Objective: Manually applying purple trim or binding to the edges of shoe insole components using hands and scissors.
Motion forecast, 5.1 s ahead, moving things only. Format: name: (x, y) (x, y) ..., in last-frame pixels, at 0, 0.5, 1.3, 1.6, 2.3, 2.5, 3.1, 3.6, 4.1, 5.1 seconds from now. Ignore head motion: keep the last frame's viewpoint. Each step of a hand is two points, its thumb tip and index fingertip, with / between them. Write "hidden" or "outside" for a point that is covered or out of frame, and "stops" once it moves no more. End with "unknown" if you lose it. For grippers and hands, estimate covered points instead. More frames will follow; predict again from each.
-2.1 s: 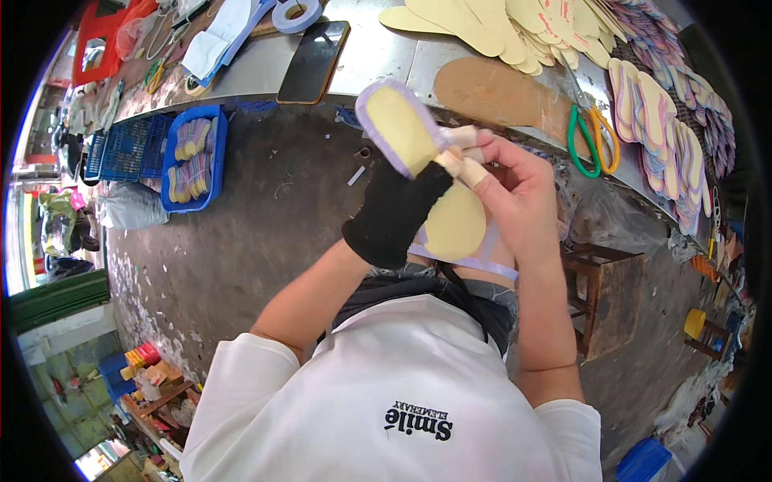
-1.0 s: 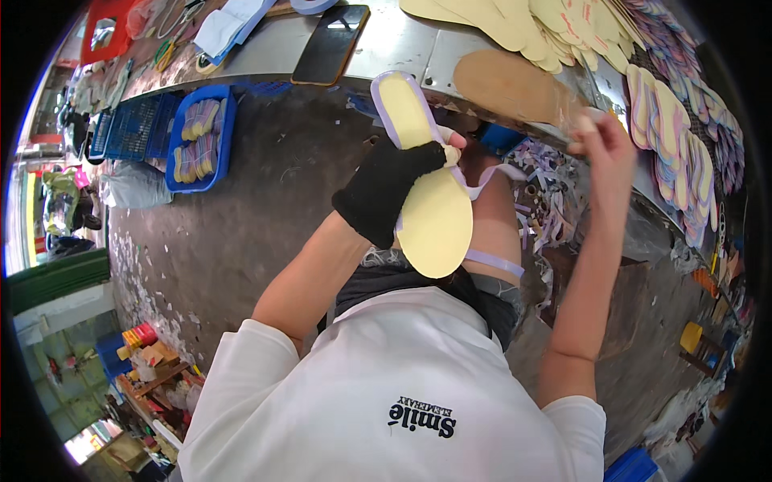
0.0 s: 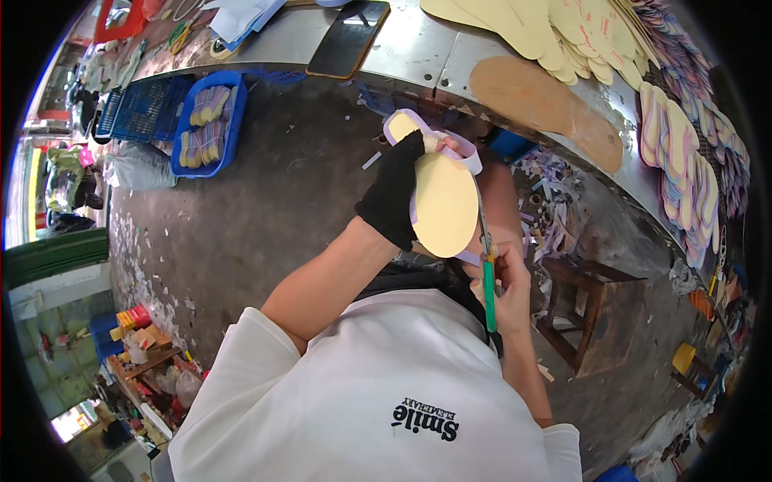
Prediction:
yellow insole with purple trim: (439, 187) (445, 169) (478, 181) (478, 206) (477, 218) (475, 212) (495, 229) (479, 226) (455, 172) (449, 144)
green and orange scissors: (487, 259) (598, 195) (621, 140) (621, 140) (621, 140) (621, 140) (621, 140) (621, 140) (612, 139) (514, 36)
left hand: (433, 138)/(452, 147) (448, 133)/(464, 135) (450, 111)/(472, 127) (475, 147)/(479, 162) (490, 180)/(495, 185) (485, 162)/(487, 172) (498, 160)/(502, 169) (505, 162)/(503, 166) (470, 142)/(475, 138) (460, 110)/(462, 117)
right hand: (464, 279)/(487, 265) (586, 201)/(602, 208) (496, 180)/(501, 202) (503, 172)/(509, 194) (513, 166)/(521, 192) (495, 195)/(508, 212) (487, 202)/(479, 211) (522, 162)/(515, 172) (611, 149)/(624, 131) (504, 40)/(506, 22)

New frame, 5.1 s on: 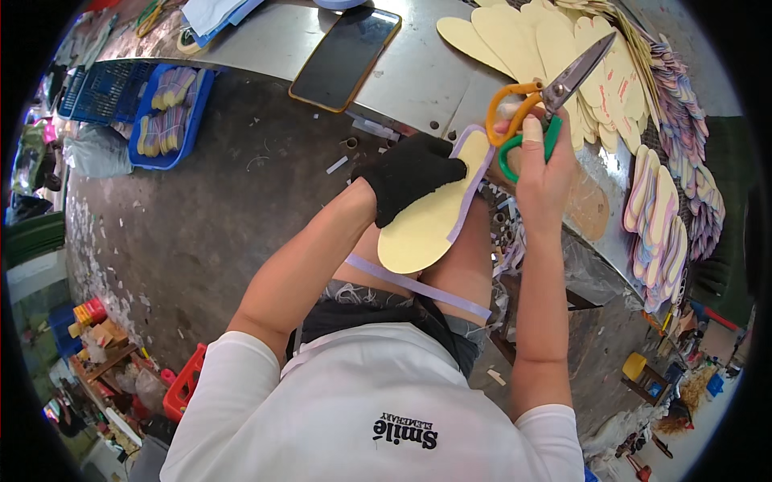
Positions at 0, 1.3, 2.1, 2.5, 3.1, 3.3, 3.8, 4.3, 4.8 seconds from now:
yellow insole with purple trim: (439, 205) (435, 201) (593, 212) (671, 234) hidden hidden hidden hidden hidden
green and orange scissors: (540, 106) (533, 107) (608, 198) stops
long purple trim strip: (420, 287) (420, 287) (420, 287) (420, 287) (378, 260) (435, 231) (380, 254) (420, 199) (425, 262)
left hand: (458, 173)/(456, 173) (451, 180)/(451, 178) (488, 185)/(494, 157) (336, 237)/(343, 222) (359, 284)/(362, 269) (286, 228)/(286, 222) (333, 241)/(337, 224) (290, 192)/(293, 183) (363, 212)/(360, 199)
right hand: (535, 118)/(538, 90) (526, 121)/(532, 104) (624, 258)/(627, 243) (657, 262)/(663, 260) (442, 299)/(439, 285) (556, 288)/(550, 282) (458, 280)/(474, 236) (514, 263)/(513, 269) (564, 244)/(576, 237)

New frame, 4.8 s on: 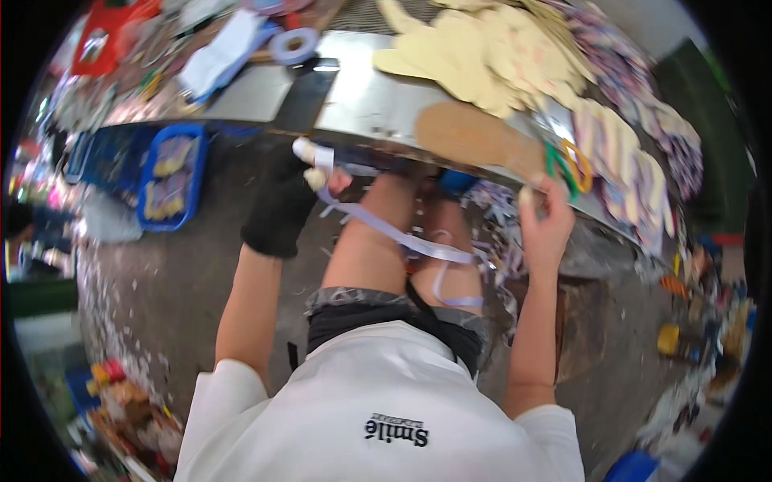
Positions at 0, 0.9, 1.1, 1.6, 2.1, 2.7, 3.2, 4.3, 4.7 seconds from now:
green and orange scissors: (561, 154) (475, 253) (479, 259) (576, 174) stops
yellow insole with purple trim: hidden hidden hidden (474, 53) (468, 40) (458, 45) (390, 58) (403, 124) (428, 145)
long purple trim strip: (398, 235) (436, 248) (440, 249) (439, 248) (421, 217) (418, 207) (431, 208) (461, 254) (457, 226)
left hand: (329, 177)/(329, 174) (416, 213)/(422, 211) (422, 216)/(429, 214) (433, 205)/(434, 200) (430, 105)/(422, 93) (439, 112)/(442, 108) (449, 111)/(453, 100) (412, 128)/(407, 104) (435, 161)/(436, 142)
right hand: (524, 201)/(534, 192) (471, 270)/(489, 258) (474, 276)/(492, 264) (570, 176)/(581, 171) (462, 92)/(475, 81) (507, 91)/(507, 85) (467, 134)/(475, 118) (492, 203)/(492, 193) (496, 156)/(493, 147)

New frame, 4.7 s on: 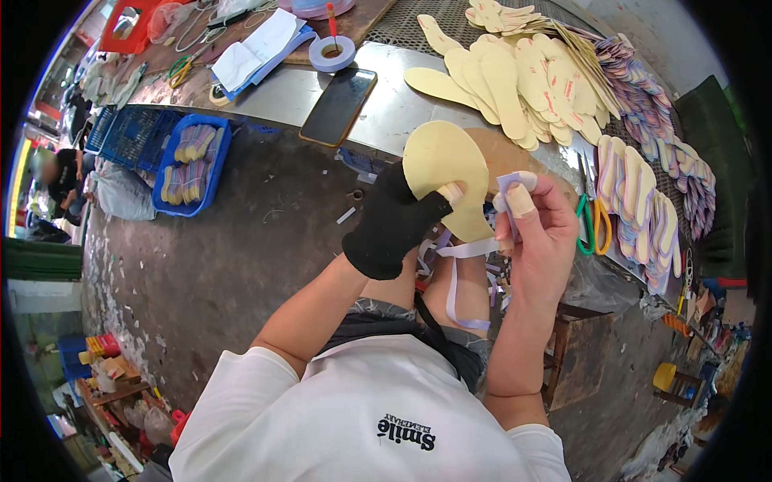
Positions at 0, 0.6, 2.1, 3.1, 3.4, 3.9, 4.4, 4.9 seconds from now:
yellow insole with purple trim: (451, 178) (454, 183) (443, 172) (449, 172) (446, 164) (430, 151) (429, 238) (415, 259)
long purple trim strip: (468, 249) (473, 248) (462, 226) (458, 242) (452, 240) (443, 246) (448, 271) (476, 238)
left hand: (454, 189)/(456, 169) (461, 199)/(463, 176) (458, 174)/(464, 148) (459, 175)/(462, 166) (456, 174)/(458, 165) (457, 185)/(452, 165) (411, 239)/(425, 206) (417, 266)/(410, 254)
right hand: (513, 190)/(511, 179) (499, 187)/(501, 182) (467, 189)/(465, 182) (456, 197)/(450, 207) (485, 188)/(481, 188) (470, 177)/(467, 174) (446, 249)/(451, 231) (507, 233)/(507, 223)

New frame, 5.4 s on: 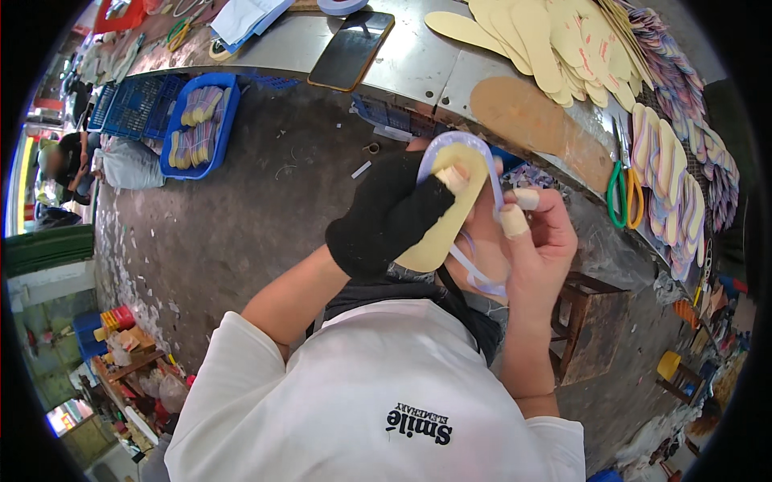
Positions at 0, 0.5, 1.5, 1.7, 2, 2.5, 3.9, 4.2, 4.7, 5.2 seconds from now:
green and orange scissors: (624, 181) (624, 181) (624, 181) (624, 181) (632, 184) (604, 198) (612, 173) (614, 164) stops
yellow insole with purple trim: (446, 205) (455, 187) (429, 134) (447, 147) (427, 187) (460, 164) (443, 171) (475, 195) (499, 154) (517, 259)
long purple trim strip: (497, 199) (478, 260) (478, 247) (485, 247) (493, 177) (496, 154) (485, 178) (520, 289) (515, 280) (505, 214)
left hand: (459, 175)/(473, 167) (487, 147)/(489, 140) (458, 127)/(467, 127) (473, 166)/(472, 152) (441, 153)/(456, 167) (466, 118)/(478, 129) (452, 135)/(455, 149) (488, 190)/(490, 182) (526, 171)/(526, 162) (532, 305)/(555, 263)
right hand: (503, 209)/(509, 202) (483, 178)/(486, 175) (483, 180)/(484, 178) (482, 197)/(481, 195) (598, 175)/(606, 169) (596, 221)/(603, 205) (610, 170)/(624, 185) (667, 204)/(635, 150) (541, 178)/(526, 201) (647, 210)/(615, 151)

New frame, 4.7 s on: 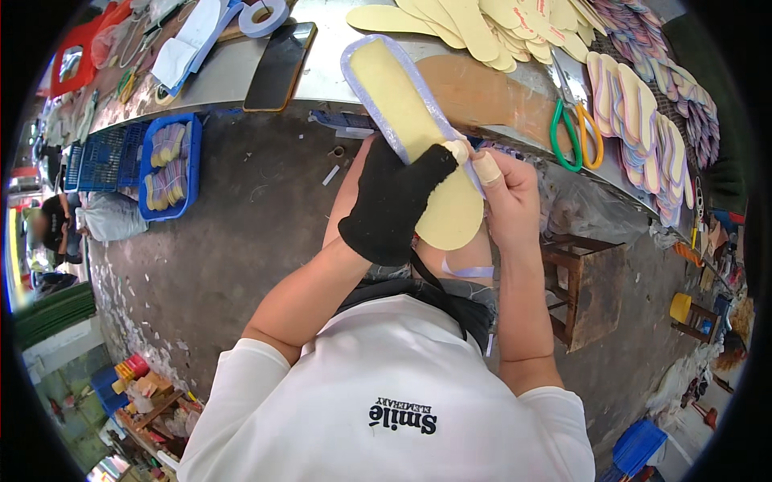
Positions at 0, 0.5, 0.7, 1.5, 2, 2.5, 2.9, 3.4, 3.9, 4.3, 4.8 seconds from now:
yellow insole with purple trim: (422, 142) (463, 247) (503, 301) (402, 170) (423, 156) (433, 206) (434, 218) (418, 215) (424, 214) (434, 237) (446, 240)
long purple trim strip: (464, 270) (440, 203) (446, 215) (473, 270) (452, 273) (461, 277) (461, 275) (389, 222) (390, 224) (465, 281) (421, 224)
left hand: (451, 153)/(454, 143) (491, 291)/(509, 243) (491, 301)/(515, 265) (450, 196)/(454, 175) (436, 159)/(437, 149) (430, 167)/(438, 173) (438, 184)/(442, 181) (414, 144)/(418, 148) (424, 158)/(439, 146) (438, 181)/(436, 177) (434, 174)/(442, 169)
right hand: (473, 156)/(464, 183) (610, 162)/(555, 106) (620, 173)/(568, 109) (544, 169)/(506, 153) (449, 190)/(459, 204) (475, 158)/(466, 178) (460, 155)/(465, 166) (434, 216)/(454, 224) (440, 215)/(453, 220) (461, 175)/(454, 185) (476, 167)/(469, 174)

